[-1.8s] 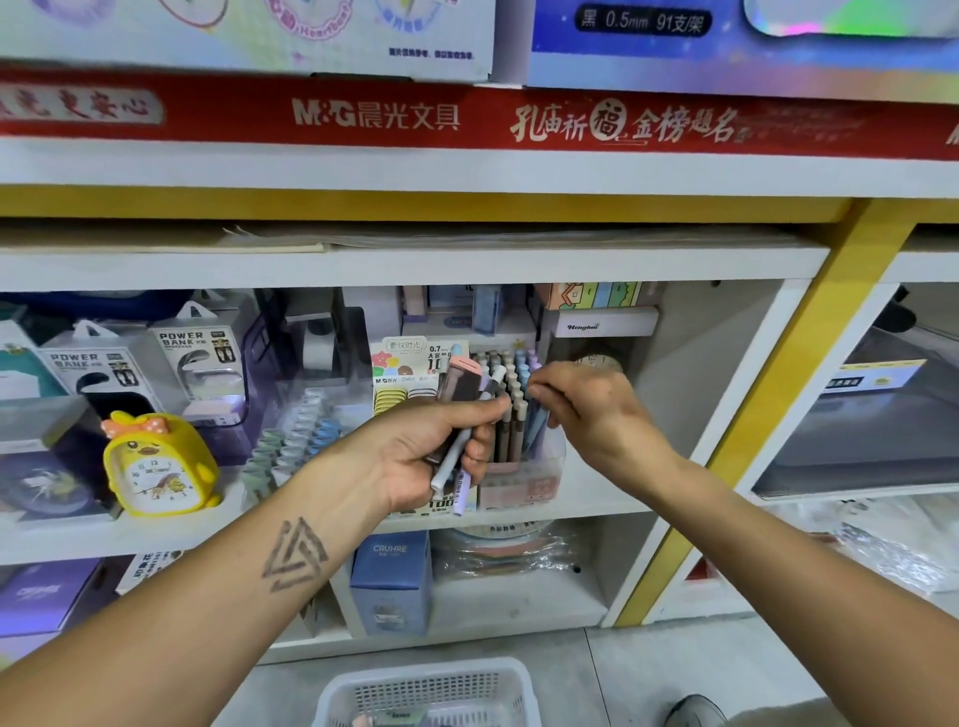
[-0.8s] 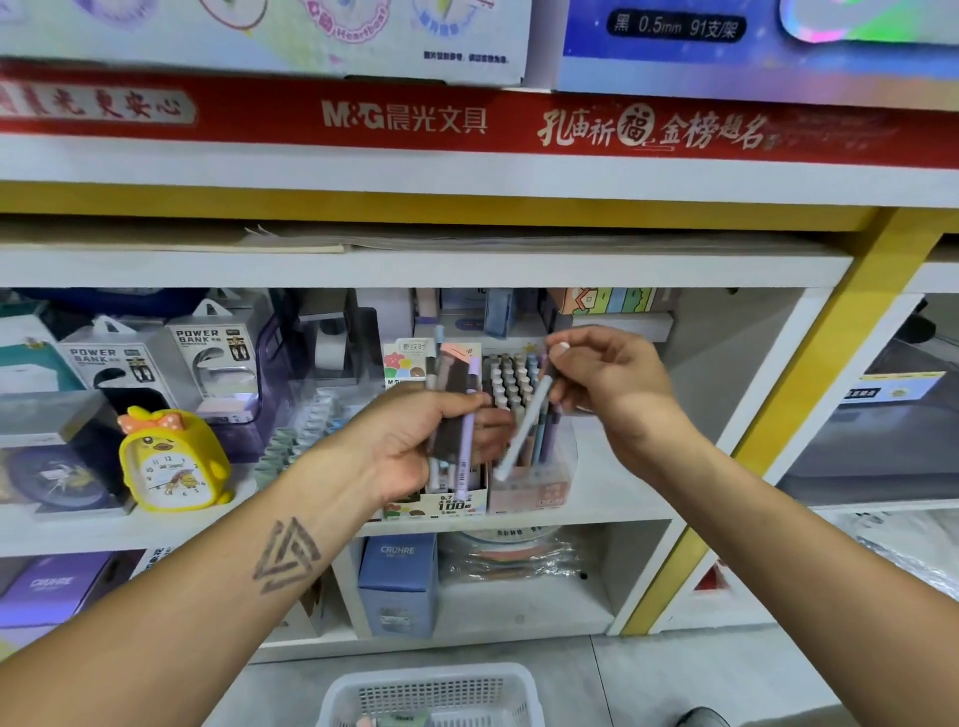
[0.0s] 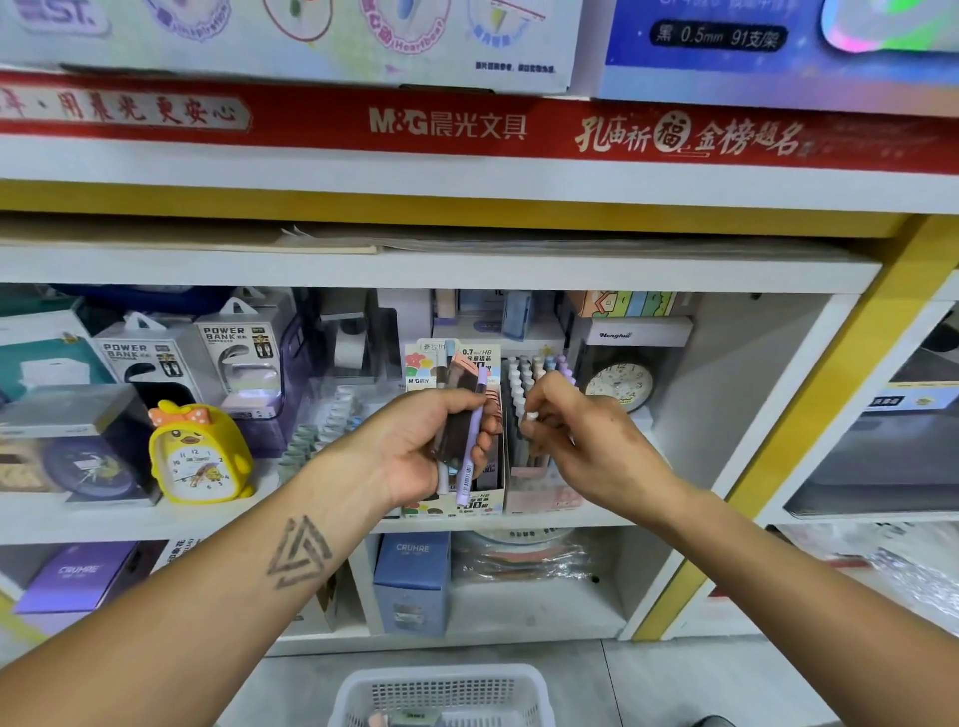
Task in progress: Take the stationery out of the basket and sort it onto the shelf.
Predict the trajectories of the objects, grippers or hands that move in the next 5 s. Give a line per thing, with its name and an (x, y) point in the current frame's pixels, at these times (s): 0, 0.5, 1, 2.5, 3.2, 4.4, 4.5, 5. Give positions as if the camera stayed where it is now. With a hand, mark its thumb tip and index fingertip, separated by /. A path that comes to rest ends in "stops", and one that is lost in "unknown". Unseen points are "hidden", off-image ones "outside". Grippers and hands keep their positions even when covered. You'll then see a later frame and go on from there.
purple pen: (474, 435) (506, 465) (582, 414) hidden hidden hidden hidden hidden
pencil lead case with pink cap: (456, 411) (493, 429) (480, 414) (507, 435) (490, 453) hidden hidden hidden
light blue pen: (481, 380) (495, 383) (477, 376) (369, 401) (421, 419) (489, 415) stops
gray pen: (467, 414) (477, 416) (464, 428) (358, 406) (403, 432) (464, 433) stops
left hand: (489, 409)/(499, 417) (536, 431)/(549, 443) (519, 391)/(535, 416) (391, 369)/(404, 393) (455, 409)/(474, 413) (502, 406)/(513, 413) (500, 406)/(514, 414) (509, 407)/(530, 420)
right hand: (527, 427)/(536, 417) (528, 383)/(524, 405) (597, 372)/(586, 372) (509, 391)/(511, 389) (494, 414)/(483, 415) (564, 411)/(564, 400) (563, 416)/(562, 406) (557, 405)/(548, 400)

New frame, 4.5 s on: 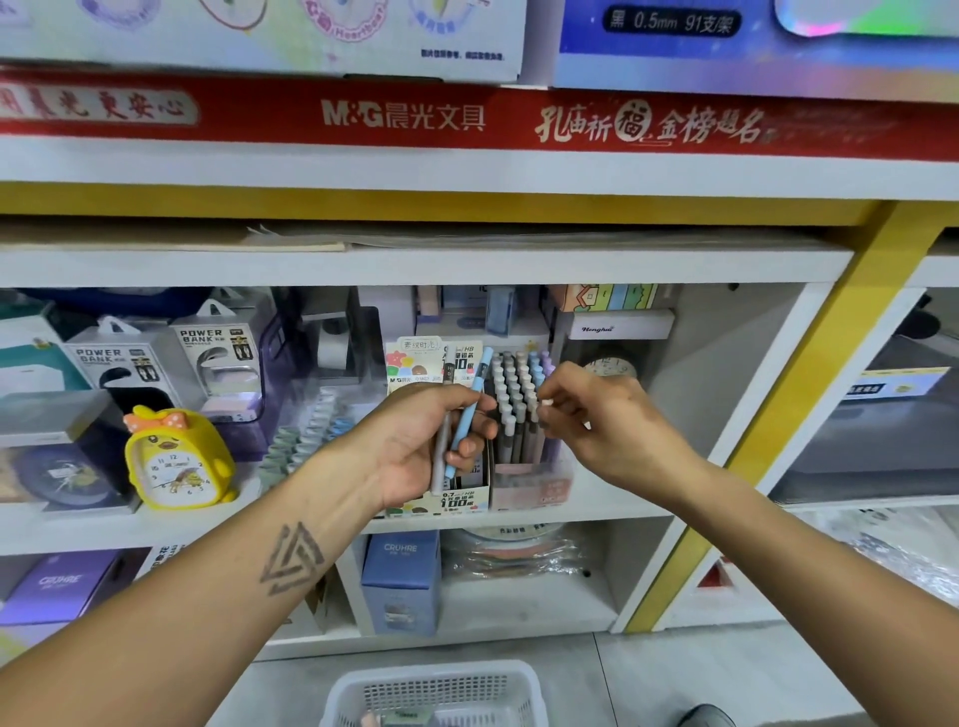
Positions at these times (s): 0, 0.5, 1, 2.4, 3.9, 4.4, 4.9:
light blue pen: (469, 412) (475, 417) (562, 405) hidden hidden hidden hidden
gray pen: (442, 432) (445, 427) (442, 417) (522, 397) (520, 435) hidden hidden
left hand: (481, 403)/(495, 411) (490, 404)/(511, 416) (484, 401)/(506, 410) (504, 450)/(505, 406) (461, 451)/(495, 438) (396, 711)/(378, 707) outside
right hand: (544, 412)/(543, 401) (538, 400)/(530, 395) (577, 331)/(582, 325) (554, 334)/(561, 325) (540, 411)/(516, 412) (484, 697)/(472, 685) outside

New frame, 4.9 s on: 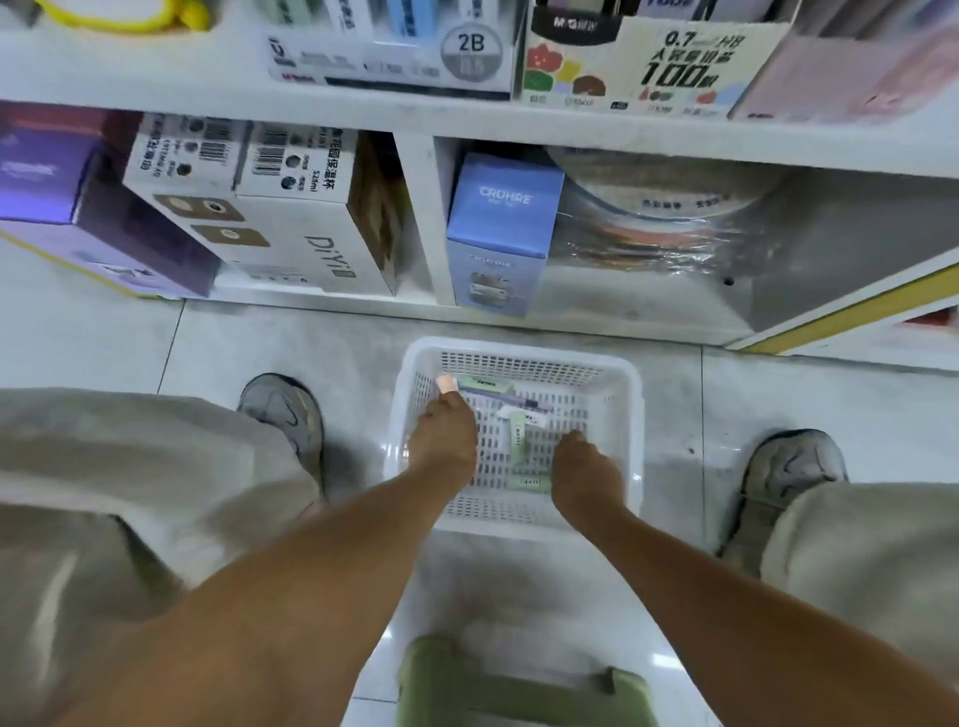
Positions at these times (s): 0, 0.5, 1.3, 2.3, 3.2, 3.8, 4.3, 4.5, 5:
purple pen: (506, 399) (506, 399) (506, 399) hidden hidden (556, 453) (803, 297) outside outside
white pen: hidden hidden hidden hidden hidden (480, 405) (626, 236) hidden hidden
green eraser: (527, 483) (527, 483) (527, 483) (527, 483) (467, 474) (524, 405) outside hidden hidden
green eraser: (517, 438) (517, 438) (517, 438) (482, 451) (518, 422) (548, 397) (845, 114) hidden hidden
white eraser: (524, 417) (524, 417) (524, 417) hidden hidden hidden hidden hidden outside
green eraser: (484, 385) (484, 385) (484, 385) (484, 385) (480, 392) (509, 335) (587, 179) (603, 76) outside
left hand: (450, 431)/(440, 394) (446, 453)/(458, 417) (454, 434)/(463, 411) (441, 436)/(440, 420) (435, 416)/(463, 383) (518, 405)/(511, 400) (755, 166)/(719, 230) unknown
right hand: (570, 468)/(575, 443) (532, 491)/(527, 444) (535, 476)/(526, 466) (509, 447)/(485, 415) (478, 486)/(486, 466) (521, 420)/(538, 433) (683, 210)/(755, 274) outside unknown

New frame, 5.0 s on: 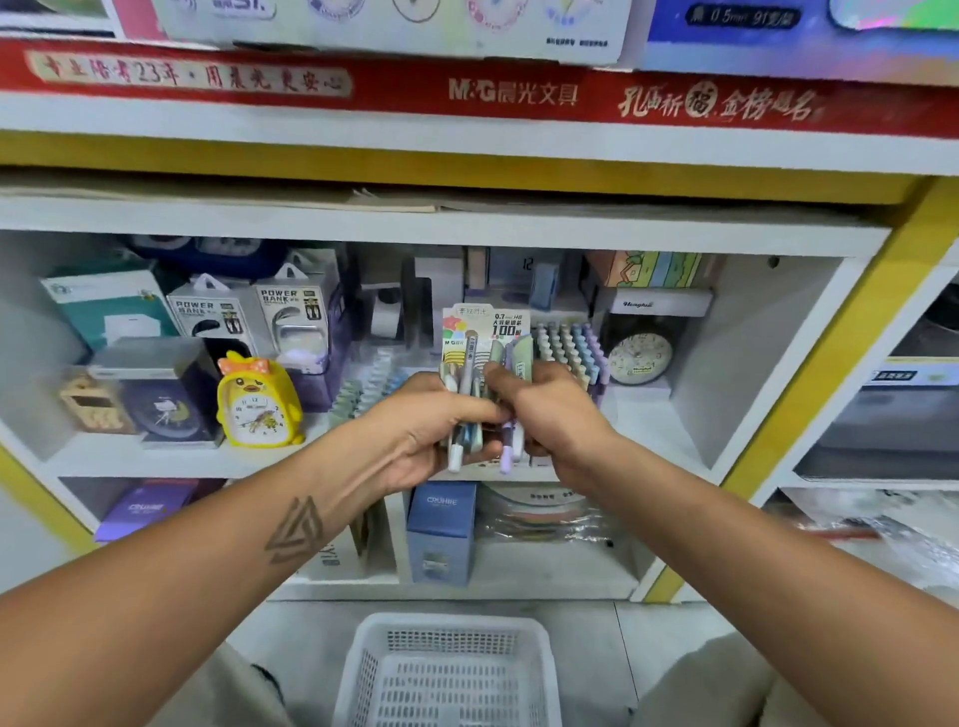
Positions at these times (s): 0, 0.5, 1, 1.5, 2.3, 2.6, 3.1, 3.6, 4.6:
purple pen: (508, 412) (437, 368) (345, 334) (301, 336) (273, 342) (277, 341) (279, 340) (337, 352) (514, 346)
white pen: (463, 402) (409, 368) (310, 338) (267, 341) (235, 351) (237, 344) (239, 341) (297, 350) (479, 348)
green eraser: (521, 360) (456, 330) (446, 339) (370, 357) (351, 371) (348, 372) (347, 379) hidden hidden
white eraser: (518, 438) (450, 383) (357, 333) (313, 334) (284, 337) (288, 338) (291, 337) (350, 353) (526, 352)
green eraser: (450, 382) (395, 342) hidden hidden hidden hidden hidden hidden hidden
left hand: (506, 419)/(506, 406) (447, 379)/(445, 362) (352, 344)/(321, 330) (304, 347)/(276, 334) (273, 353)/(239, 334) (276, 354)/(242, 333) (278, 350)/(246, 333) (340, 361)/(319, 342) (520, 321)/(524, 342)
right hand: (485, 360)/(492, 373) (434, 329)/(422, 356) (418, 322)/(413, 325) (382, 343)/(380, 345) (363, 362)/(351, 364) (364, 360)/(351, 362) (346, 370)/(342, 368) (332, 315)/(338, 339) (507, 317)/(500, 331)

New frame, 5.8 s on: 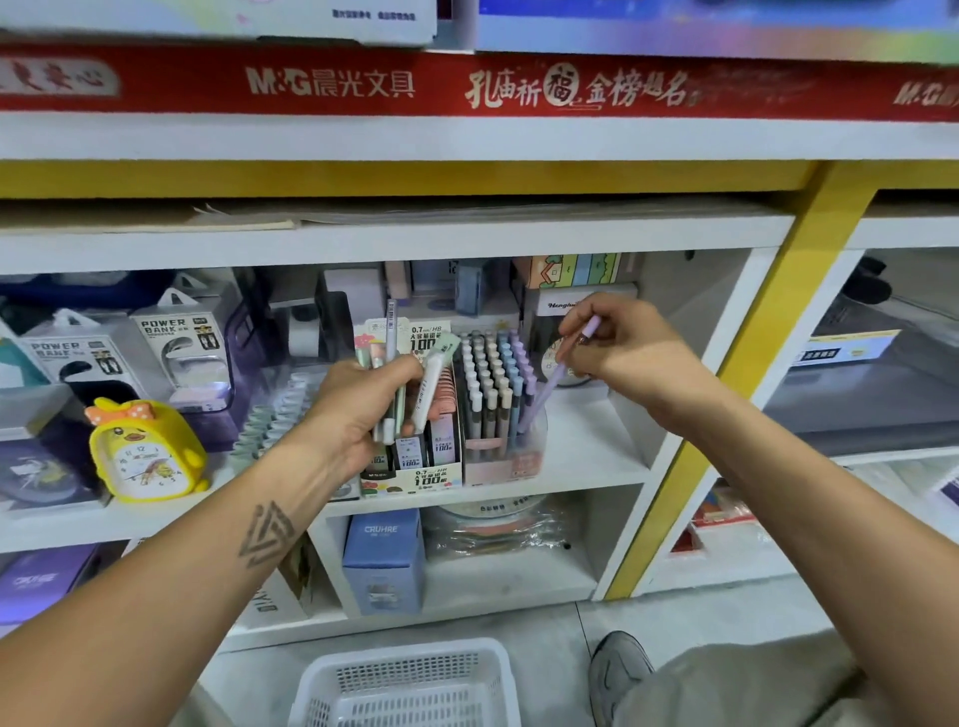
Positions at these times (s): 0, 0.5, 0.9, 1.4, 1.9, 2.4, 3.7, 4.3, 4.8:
purple pen: (557, 375) (535, 412) (532, 410) hidden hidden hidden hidden hidden hidden
white pen: (390, 375) (399, 378) (397, 375) (357, 370) (150, 409) (117, 432) (197, 412) (179, 395) (183, 396)
green eraser: (442, 352) (458, 357) (459, 351) (424, 327) (285, 370) (260, 393) hidden hidden hidden
white eraser: (427, 393) (438, 394) (437, 392) (401, 384) (193, 383) (156, 399) (296, 370) (327, 397) (326, 403)
green eraser: (364, 363) (373, 364) (370, 362) (332, 357) hidden hidden (212, 412) hidden hidden
pink eraser: (376, 357) (387, 360) (384, 355) (346, 348) hidden hidden hidden hidden hidden
left hand: (425, 377)/(426, 381) (433, 379)/(436, 387) (433, 378)/(437, 383) (395, 365)/(404, 367) (183, 371)/(189, 379) (152, 382)/(148, 394) (222, 363)/(221, 381) (225, 352)/(217, 385) (229, 355)/(221, 388)
right hand: (574, 357)/(561, 343) (546, 393)/(531, 392) (532, 380)/(538, 383) (412, 339)/(406, 347) (299, 360)/(287, 360) (266, 384)/(260, 383) (314, 364)/(301, 349) (330, 391)/(314, 395) (342, 383)/(320, 394)

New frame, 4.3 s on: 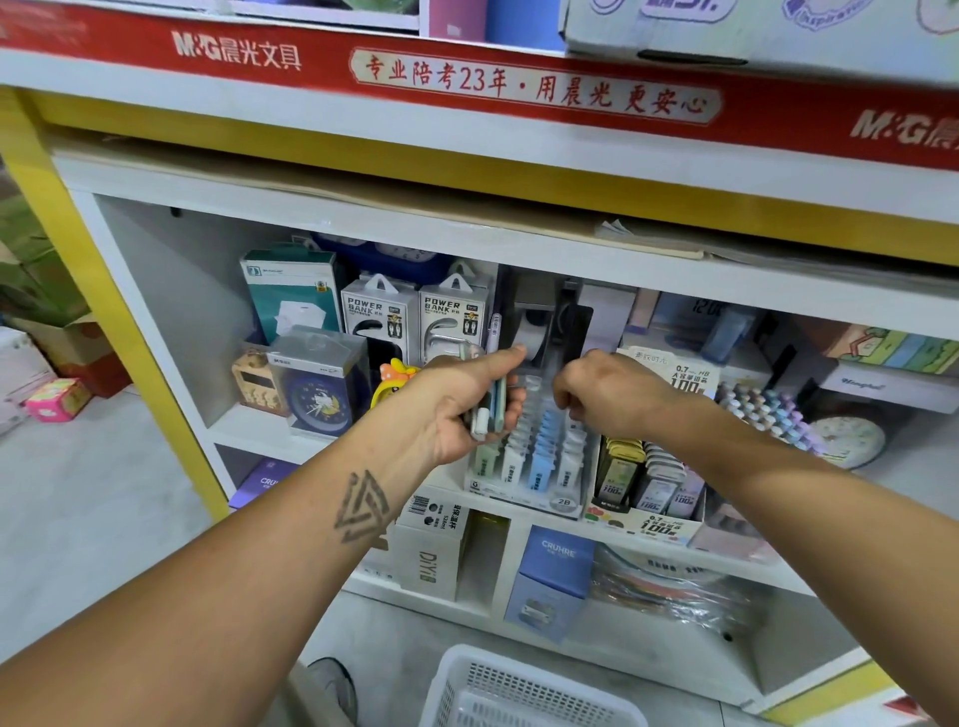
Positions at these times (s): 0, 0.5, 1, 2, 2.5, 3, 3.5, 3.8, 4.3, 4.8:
white pen: (485, 382) (491, 385) (507, 394) (561, 405) (438, 414) (425, 412) (431, 411) (459, 414) (490, 413) (475, 394)
green eraser: hidden hidden hidden (607, 412) (535, 355) (508, 380) (505, 391) hidden hidden hidden
blue eraser: (499, 402) (505, 404) (522, 414) (581, 403) (455, 396) (445, 396) (452, 394) (489, 390) (538, 365) (559, 353)
pink eraser: hidden hidden (502, 361) (565, 367) hidden hidden hidden hidden hidden hidden
left hand: (532, 353)/(522, 382) (537, 357)/(527, 386) (556, 379)/(551, 393) (611, 417)/(615, 416) (482, 375)/(478, 378) (466, 380)/(464, 380) (478, 373)/(481, 377) (516, 362)/(522, 377) (538, 365)/(546, 376) (497, 351)/(506, 366)
right hand: (578, 407)/(562, 407) (594, 404)/(573, 408) (593, 354)/(575, 354) (628, 395)/(621, 381) (556, 345)/(552, 335) (515, 377)/(509, 375) (508, 377)/(494, 378) (497, 357)/(486, 368) (553, 338)/(549, 336) (552, 368)/(550, 334)

